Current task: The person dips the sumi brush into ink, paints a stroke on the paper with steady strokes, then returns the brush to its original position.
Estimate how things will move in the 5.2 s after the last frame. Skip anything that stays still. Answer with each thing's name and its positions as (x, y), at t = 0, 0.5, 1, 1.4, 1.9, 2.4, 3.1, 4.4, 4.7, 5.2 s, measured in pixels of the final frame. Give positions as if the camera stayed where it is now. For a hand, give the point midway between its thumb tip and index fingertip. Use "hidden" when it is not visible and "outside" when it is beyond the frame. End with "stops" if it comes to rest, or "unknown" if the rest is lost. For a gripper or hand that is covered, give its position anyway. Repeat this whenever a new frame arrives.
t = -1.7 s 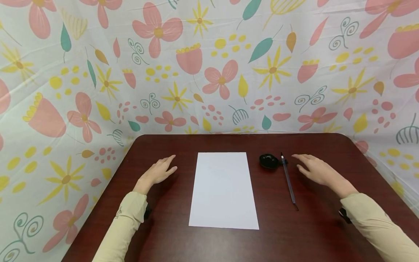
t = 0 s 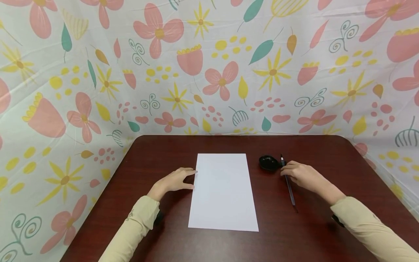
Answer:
sumi brush with gray-purple handle: (288, 182) (288, 182) (287, 181) (287, 178) (285, 173) (282, 167) (288, 162) (291, 149) (293, 148) (296, 146)
right hand: (292, 175) (291, 178) (291, 180) (292, 176) (290, 172) (288, 167) (289, 162) (295, 153) (297, 152) (300, 149)

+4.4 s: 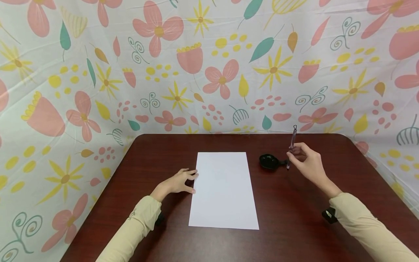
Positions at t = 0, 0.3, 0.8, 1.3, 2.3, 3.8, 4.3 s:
sumi brush with gray-purple handle: (291, 148) (293, 146) (297, 145) (295, 144) (289, 146) (304, 139) (302, 137)
right hand: (296, 151) (297, 150) (300, 148) (298, 146) (291, 148) (306, 138) (308, 134)

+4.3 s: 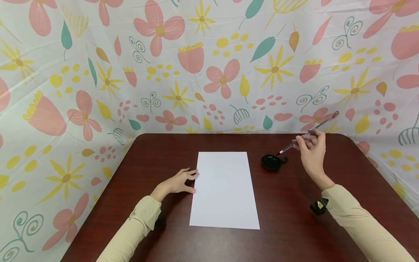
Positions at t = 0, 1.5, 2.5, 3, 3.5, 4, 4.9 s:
sumi brush with gray-purple handle: (303, 137) (291, 133) (286, 128) (279, 128) (272, 131) (266, 134) (259, 139)
right hand: (310, 134) (295, 131) (291, 127) (283, 127) (276, 130) (270, 133) (263, 136)

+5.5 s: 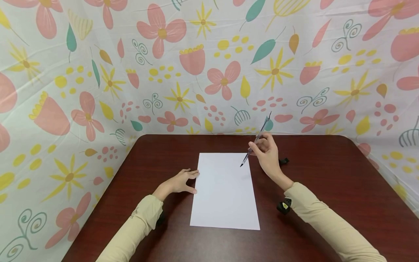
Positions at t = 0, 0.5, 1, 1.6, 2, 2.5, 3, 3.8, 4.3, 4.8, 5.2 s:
sumi brush with gray-purple handle: (255, 142) (252, 142) (249, 143) (246, 144) (243, 144) (240, 146) (236, 150) (232, 154) (231, 155) stops
right hand: (260, 140) (256, 141) (253, 141) (249, 142) (247, 144) (244, 147) (240, 150) (235, 154) (234, 155) (231, 156) (229, 158)

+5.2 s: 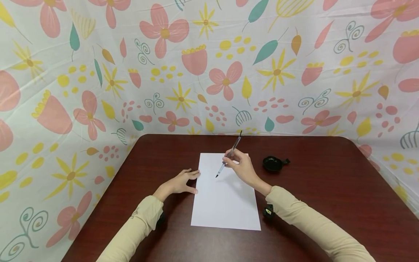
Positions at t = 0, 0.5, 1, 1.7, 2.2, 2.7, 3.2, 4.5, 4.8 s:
sumi brush with gray-purple handle: (229, 156) (224, 162) (225, 163) (231, 163) (242, 163) (246, 160) (247, 159) (255, 153) (256, 152)
right hand: (230, 158) (227, 162) (228, 165) (233, 164) (244, 164) (248, 164) (249, 163) (257, 156) (257, 154)

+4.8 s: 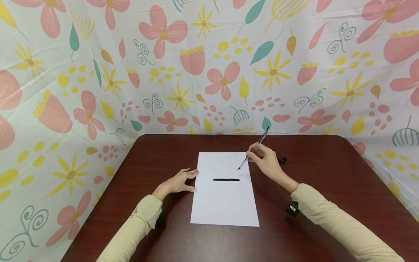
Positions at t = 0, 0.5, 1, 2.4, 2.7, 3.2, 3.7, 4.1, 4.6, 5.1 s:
sumi brush with gray-purple handle: (253, 150) (256, 149) (260, 148) (270, 147) (272, 146) (274, 145) (276, 146) (277, 147) stops
right hand: (255, 152) (256, 152) (260, 151) (269, 149) (271, 148) (273, 147) (274, 148) (276, 148) (278, 150) (279, 150)

